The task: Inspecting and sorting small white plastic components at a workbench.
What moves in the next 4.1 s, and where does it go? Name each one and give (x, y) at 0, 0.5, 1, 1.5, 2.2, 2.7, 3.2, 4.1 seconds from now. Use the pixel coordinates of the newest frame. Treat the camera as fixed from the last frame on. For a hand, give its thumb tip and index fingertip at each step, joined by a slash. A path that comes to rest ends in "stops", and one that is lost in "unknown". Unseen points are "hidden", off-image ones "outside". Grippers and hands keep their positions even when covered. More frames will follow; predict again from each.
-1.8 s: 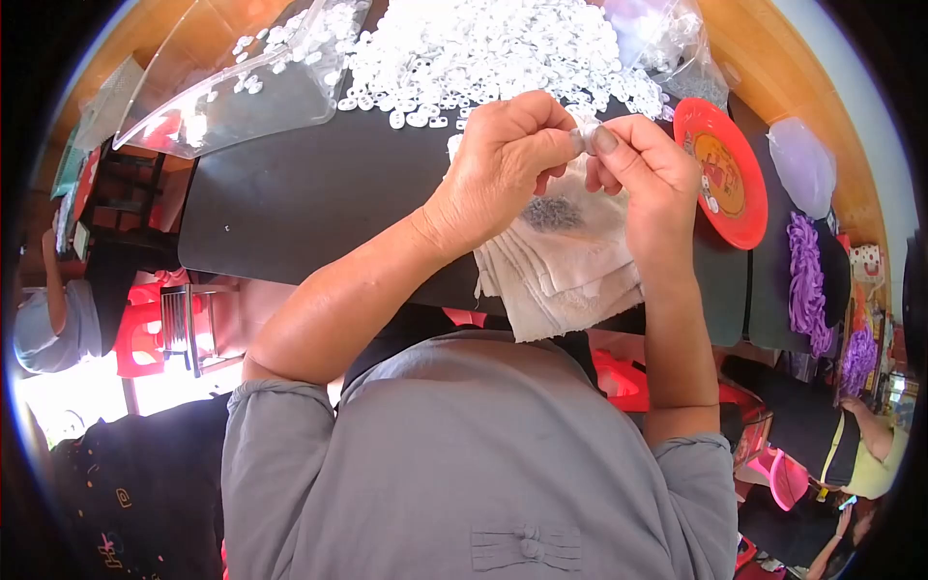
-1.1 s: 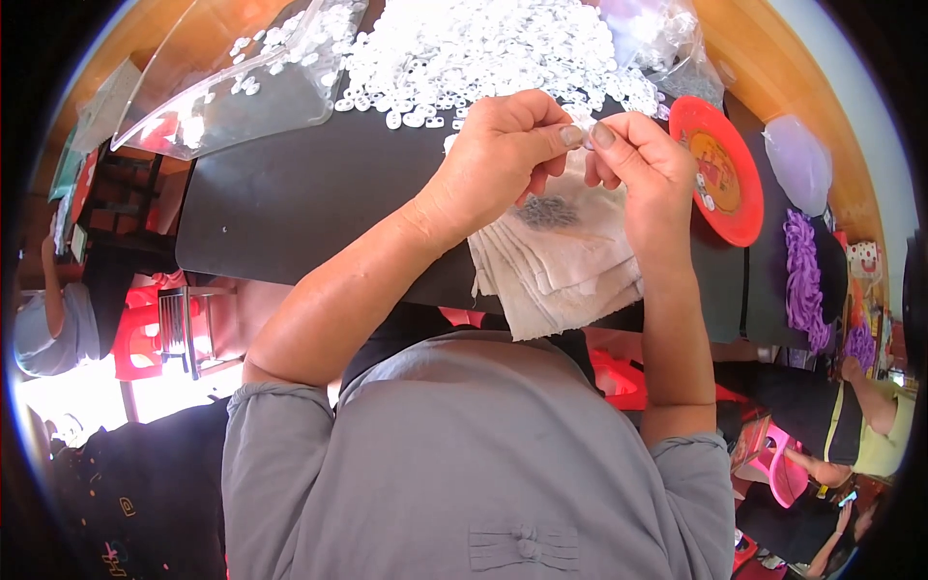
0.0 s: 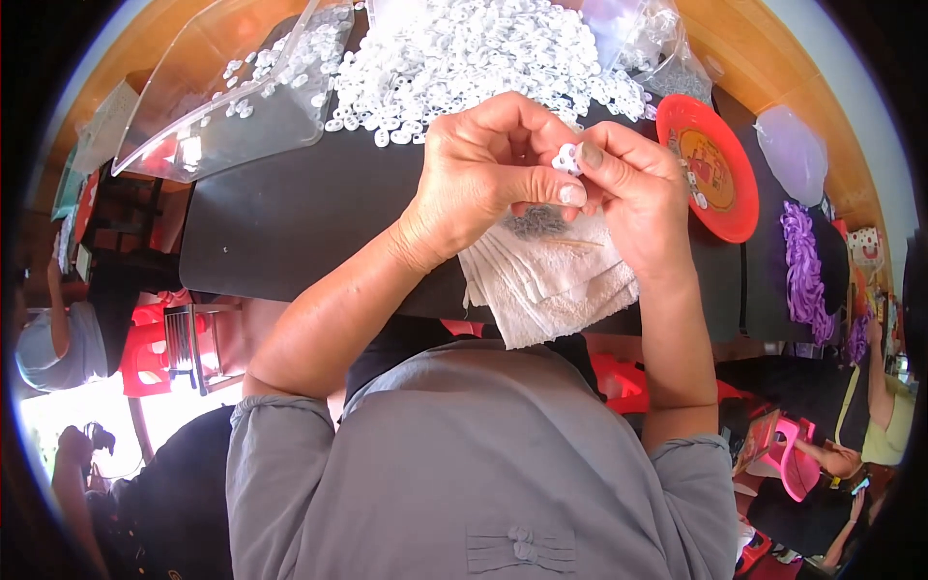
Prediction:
white oval plastic cord lock: (567, 158) (563, 179) (560, 176) (567, 138) (618, 130) (560, 190) stops
left hand: (580, 184)/(566, 147) (581, 205)/(549, 173) (581, 206)/(553, 172) (556, 143)/(554, 149) (525, 139)/(528, 148) (541, 131)/(540, 141) (556, 142)/(553, 149) (535, 135)/(532, 148)
right hand: (586, 142)/(573, 165) (575, 168)/(560, 178) (580, 162)/(561, 176) (583, 135)/(575, 149) (620, 129)/(613, 130) (582, 148)/(577, 141) (585, 145)/(585, 148) (583, 160)/(588, 159)

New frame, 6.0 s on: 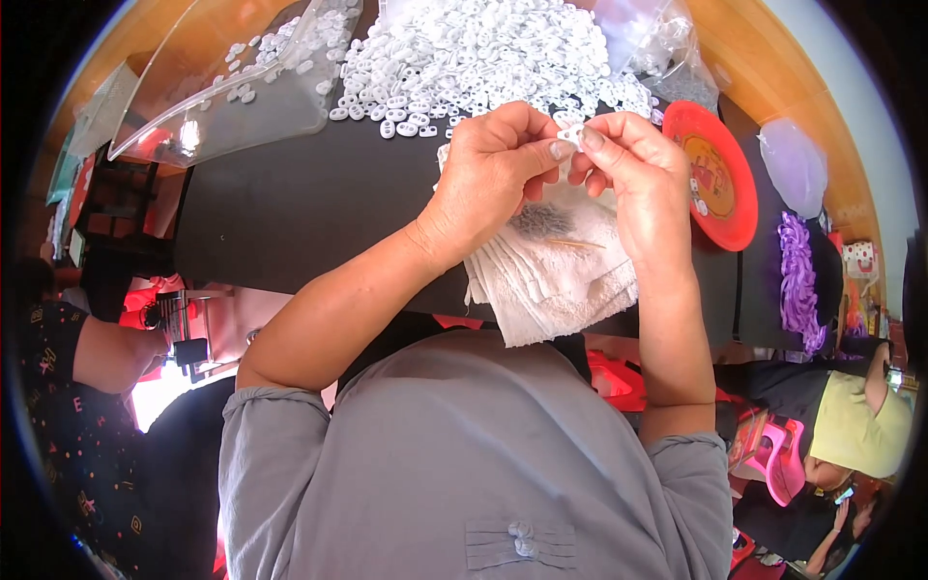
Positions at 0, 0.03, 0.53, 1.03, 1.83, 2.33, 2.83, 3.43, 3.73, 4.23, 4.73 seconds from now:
white oval plastic cord lock: (571, 136) (571, 136) (562, 136) hidden hidden hidden (593, 185) (592, 189) (587, 182) hidden hidden
left hand: (566, 142)/(559, 149) (565, 142)/(559, 149) (558, 140)/(553, 149) (557, 134)/(552, 145) (562, 154)/(558, 158) (564, 149)/(561, 152) (592, 205)/(602, 180) (593, 209)/(588, 181) (586, 197)/(580, 170) outside (526, 151)/(522, 143)
right hand: (592, 133)/(584, 134) (590, 134)/(583, 136) (574, 138)/(568, 148) (623, 153)/(637, 160) (615, 157)/(627, 161) (617, 154)/(629, 160) (605, 178)/(604, 194) (609, 180)/(598, 190) (606, 164)/(590, 170) (549, 165)/(543, 160) (570, 164)/(561, 157)

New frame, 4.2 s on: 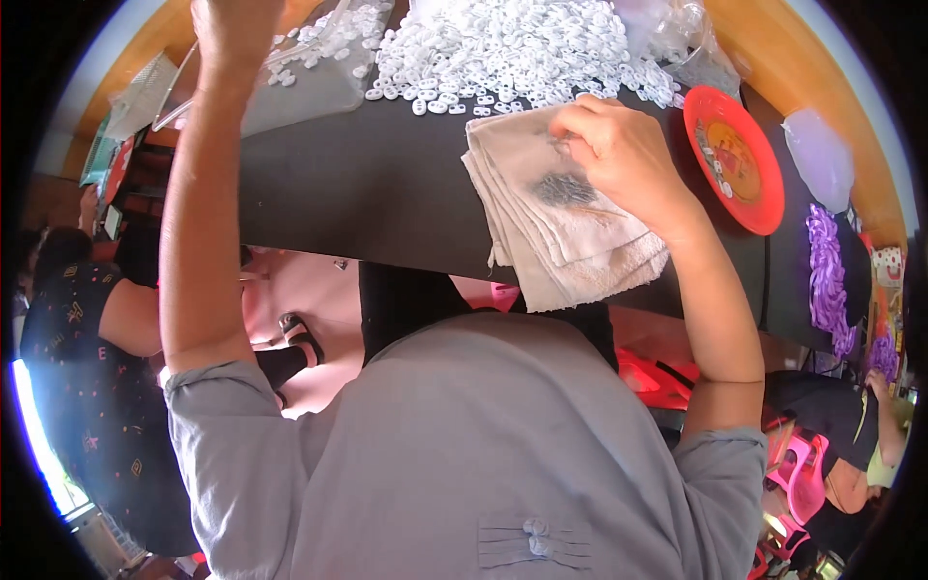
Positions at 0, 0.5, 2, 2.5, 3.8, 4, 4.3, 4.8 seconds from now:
left hand: outside (550, 129)/(547, 122) (559, 86)/(553, 75) (552, 111)/(553, 104) (561, 143)/(559, 147) (557, 136)/(555, 141) (555, 123)/(557, 131) (549, 118)/(545, 124)
right hand: (571, 140)/(565, 136) (592, 141)/(584, 135) (602, 148)/(600, 142) (602, 144)/(593, 134) (600, 141)/(588, 109) (595, 146)/(584, 126) (579, 133)/(572, 121) (601, 120)/(598, 113)

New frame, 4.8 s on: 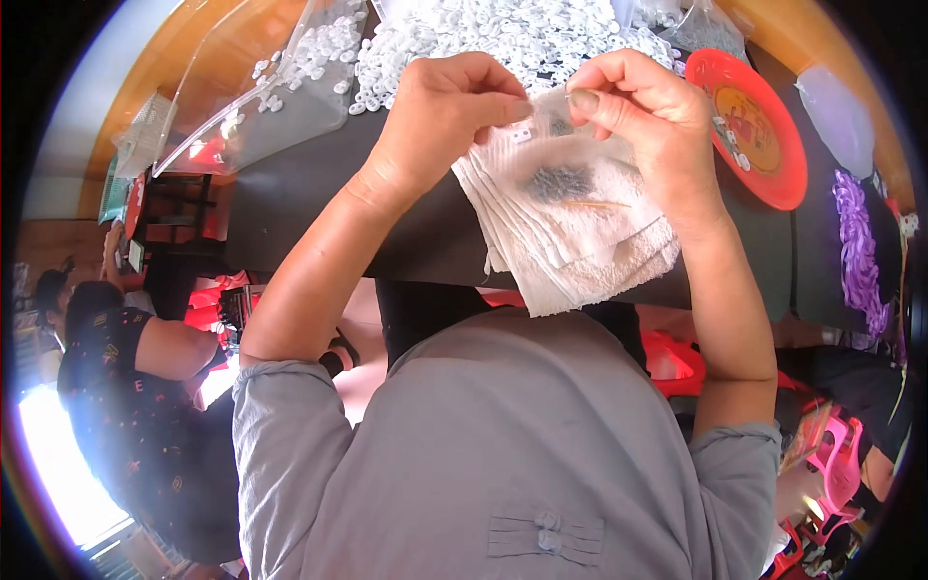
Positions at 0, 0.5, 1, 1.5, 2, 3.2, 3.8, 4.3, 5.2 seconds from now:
white oval plastic cord lock: (522, 135) (540, 117) (559, 100) (556, 96) (553, 100) (549, 103) (548, 110) (540, 114) (548, 117)
left hand: (524, 108)/(523, 114) (529, 127)/(524, 123) (545, 98)/(548, 102) (549, 96)/(553, 106) (549, 98)/(551, 107) (542, 101)/(542, 109) (550, 109)/(546, 120) (544, 108)/(541, 116) (549, 116)/(545, 126)
right hand: (578, 100)/(575, 94) (574, 105)/(573, 100) (578, 92)/(572, 87) (578, 91)/(577, 89) (574, 95)/(573, 88) (568, 101)/(568, 99) (566, 103)/(568, 99) (557, 109)/(557, 113) (567, 113)/(570, 114)

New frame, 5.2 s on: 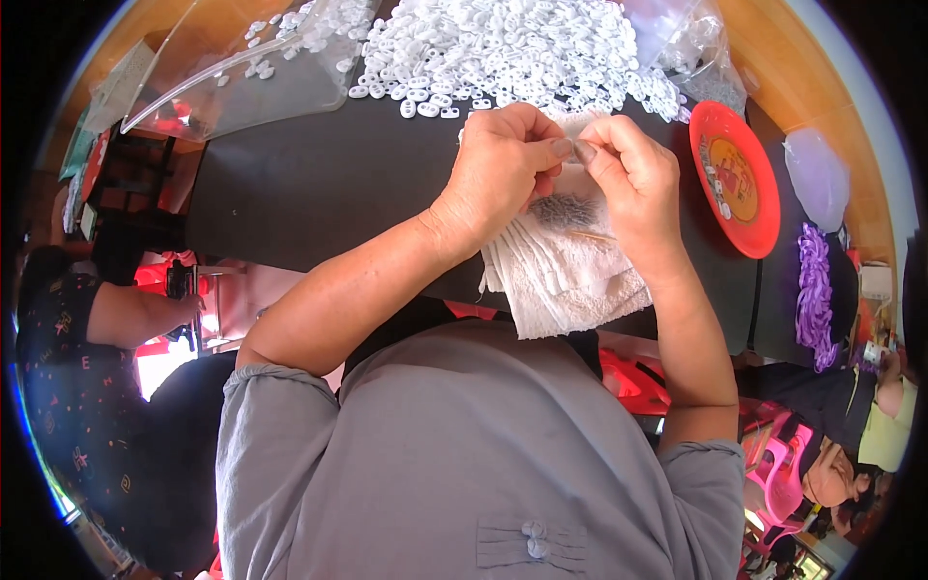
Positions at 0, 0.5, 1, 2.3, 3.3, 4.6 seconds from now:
white oval plastic cord lock: (571, 146) (529, 109) (541, 113) (559, 123) (575, 132) (555, 138)
left hand: (566, 144)/(560, 153) (530, 108)/(530, 116) (538, 112)/(537, 119) (557, 120)/(556, 128) (566, 125)/(565, 139) (549, 125)/(550, 139)
right hand: (587, 145)/(589, 147) (590, 104)/(587, 104) (527, 56)/(524, 46) (600, 133)/(609, 136) (597, 129)/(595, 133) (562, 130)/(560, 132)

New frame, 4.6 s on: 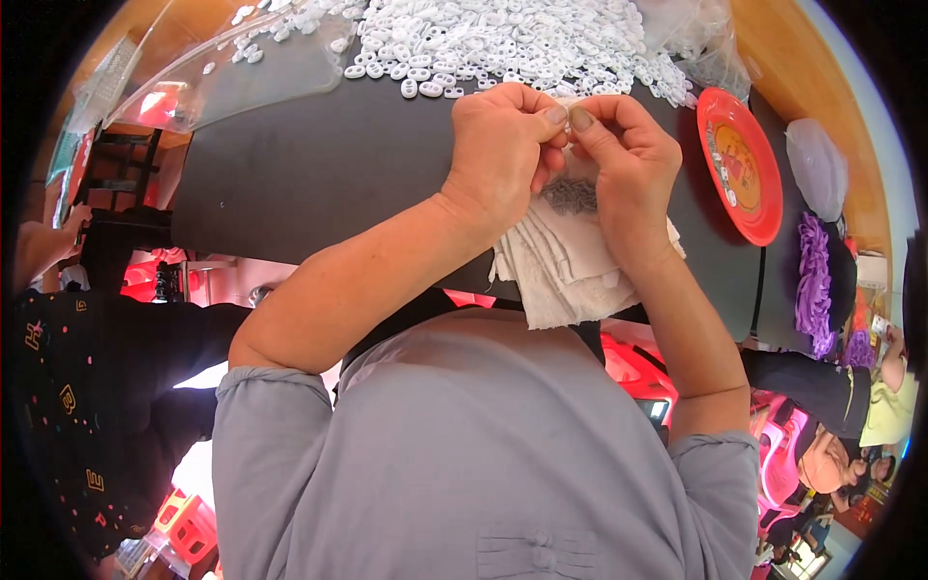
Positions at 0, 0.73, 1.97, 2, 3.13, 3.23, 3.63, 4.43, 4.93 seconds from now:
white oval plastic cord lock: (567, 120) (609, 105) (601, 117) (603, 120) (602, 141) (599, 130) (598, 142) hidden hidden
left hand: (561, 107)/(562, 121) (567, 102)/(566, 114) (601, 129)/(599, 108) (604, 133)/(603, 108) (615, 160)/(606, 135) (614, 156)/(605, 129) (614, 163)/(593, 140) outside (477, 90)/(468, 87)
right hand: (575, 112)/(572, 114) (615, 106)/(609, 82) (625, 112)/(607, 116) (627, 113)/(610, 119) (622, 127)/(602, 144) (620, 119)/(599, 136) (621, 133)/(604, 149) (643, 93)/(628, 110) (607, 128)/(612, 128)

